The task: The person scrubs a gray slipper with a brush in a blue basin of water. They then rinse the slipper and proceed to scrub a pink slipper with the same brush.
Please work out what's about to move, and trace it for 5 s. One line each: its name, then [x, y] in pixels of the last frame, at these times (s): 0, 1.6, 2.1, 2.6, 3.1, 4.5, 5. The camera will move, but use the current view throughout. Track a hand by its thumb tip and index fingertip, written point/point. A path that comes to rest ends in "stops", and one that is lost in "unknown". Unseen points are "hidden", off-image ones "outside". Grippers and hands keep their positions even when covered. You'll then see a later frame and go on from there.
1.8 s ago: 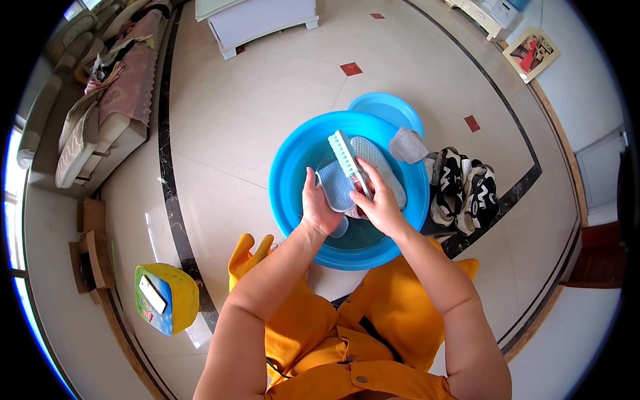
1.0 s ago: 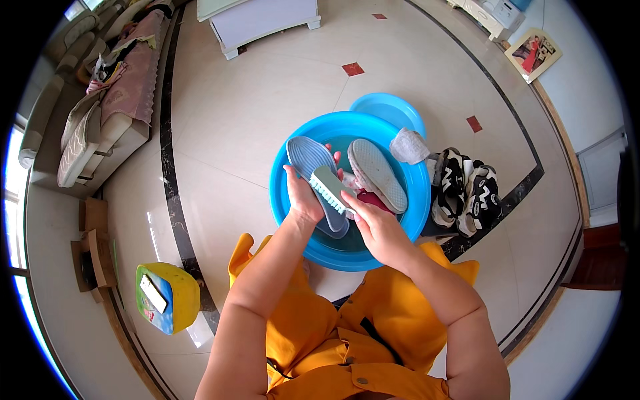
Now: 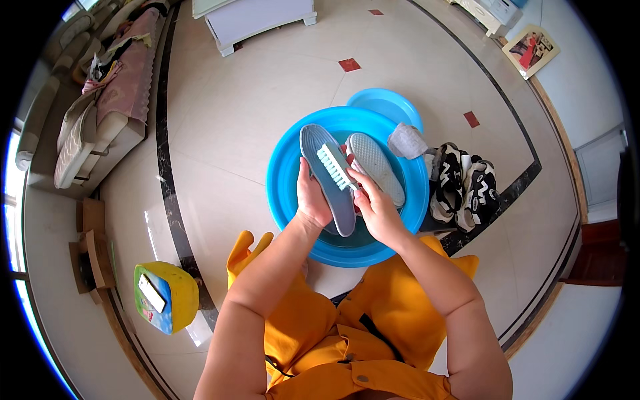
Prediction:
blue-gray insole: [328, 181] [327, 189] [328, 190] [332, 181] [341, 197] [325, 184] [342, 194]
left hand: [304, 158]/[340, 145] [317, 180]/[325, 178] [309, 173]/[332, 169] [308, 169]/[345, 159] [320, 175]/[349, 170] [311, 165]/[336, 155] [327, 174]/[355, 171]
right hand: [355, 194]/[349, 170] [353, 192]/[345, 171] [348, 193]/[343, 175] [353, 207]/[344, 185] [354, 183]/[348, 162] [356, 208]/[346, 182] [357, 186]/[350, 161]

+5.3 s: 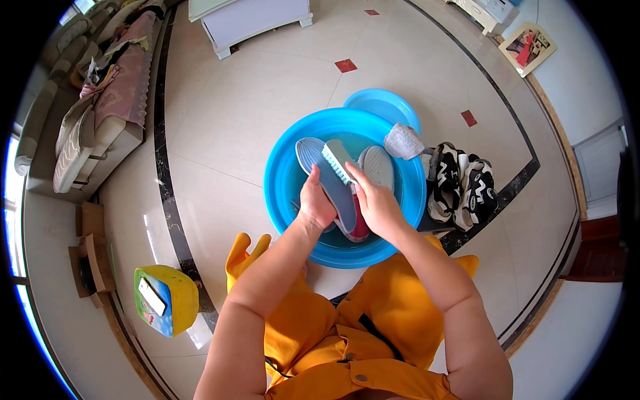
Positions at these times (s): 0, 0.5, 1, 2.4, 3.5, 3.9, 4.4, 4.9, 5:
blue-gray insole: [331, 185] [320, 181] [339, 191] [330, 192] [343, 200] [336, 194] [333, 195] [344, 206] [347, 207]
mint green scrub brush: [342, 165] [333, 176] [340, 161] [344, 170] [335, 171] [333, 164] [329, 182] [332, 162] [335, 161]
left hand: [314, 165]/[341, 160] [306, 163]/[330, 152] [325, 169]/[350, 168] [306, 165]/[329, 164] [321, 174]/[350, 166] [307, 161]/[338, 155] [300, 165]/[331, 151] [323, 171]/[354, 169] [328, 171]/[350, 169]
right hand: [356, 189]/[350, 162] [351, 203]/[341, 176] [357, 184]/[350, 158] [359, 192]/[348, 172] [350, 194]/[342, 170] [347, 185]/[341, 165] [347, 205]/[337, 181] [348, 186]/[341, 163] [351, 181]/[344, 160]

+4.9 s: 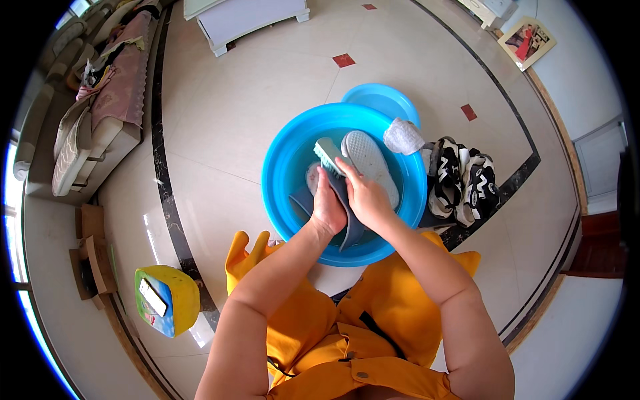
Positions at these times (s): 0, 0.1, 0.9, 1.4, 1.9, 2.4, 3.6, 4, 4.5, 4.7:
blue-gray insole: [344, 202] [347, 203] [338, 197] [327, 187] [343, 201] [349, 194] [342, 169] [341, 167] [338, 182] [339, 180]
mint green scrub brush: [331, 158] [334, 157] [339, 165] [335, 177] [338, 167] [352, 150] hidden hidden [353, 162] [353, 162]
left hand: [322, 167]/[353, 165] [327, 167]/[350, 165] [324, 173]/[333, 169] [301, 159]/[327, 149] [318, 170]/[345, 164] [334, 172]/[356, 171] [323, 160]/[328, 157] [326, 168]/[320, 147] [327, 183]/[322, 164] [327, 183]/[317, 165]
right hand: [348, 182]/[340, 159] [350, 177]/[344, 156] [356, 186]/[343, 167] [354, 198]/[343, 174] [355, 190]/[344, 168] [366, 170]/[361, 146] [355, 168]/[355, 171] [352, 169]/[358, 158] [350, 187]/[354, 177] [351, 188]/[356, 179]

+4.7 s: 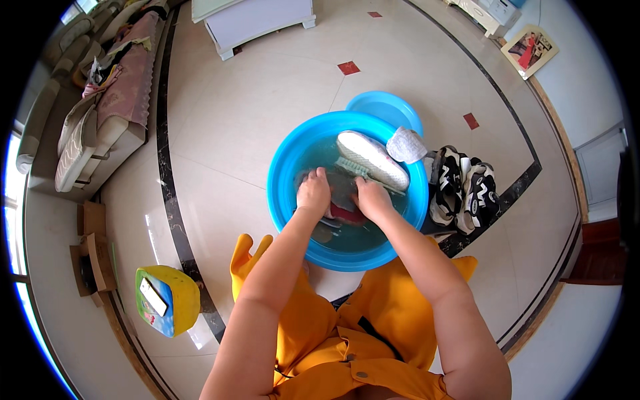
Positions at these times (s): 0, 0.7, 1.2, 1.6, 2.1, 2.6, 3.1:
blue-gray insole: [342, 187] [356, 176] [354, 178] [352, 182] [350, 176] [340, 187] [339, 188]
left hand: [331, 189]/[321, 172] [342, 169]/[345, 165] [340, 165]/[356, 174] [347, 168]/[356, 179] [333, 160]/[337, 169] [331, 190]/[326, 174] [329, 191]/[318, 178]
right hand: [354, 195]/[359, 186] [366, 159]/[369, 155] [341, 174]/[351, 177] [350, 169]/[349, 178] [358, 161]/[358, 161] [346, 189]/[352, 174] [345, 189]/[351, 176]

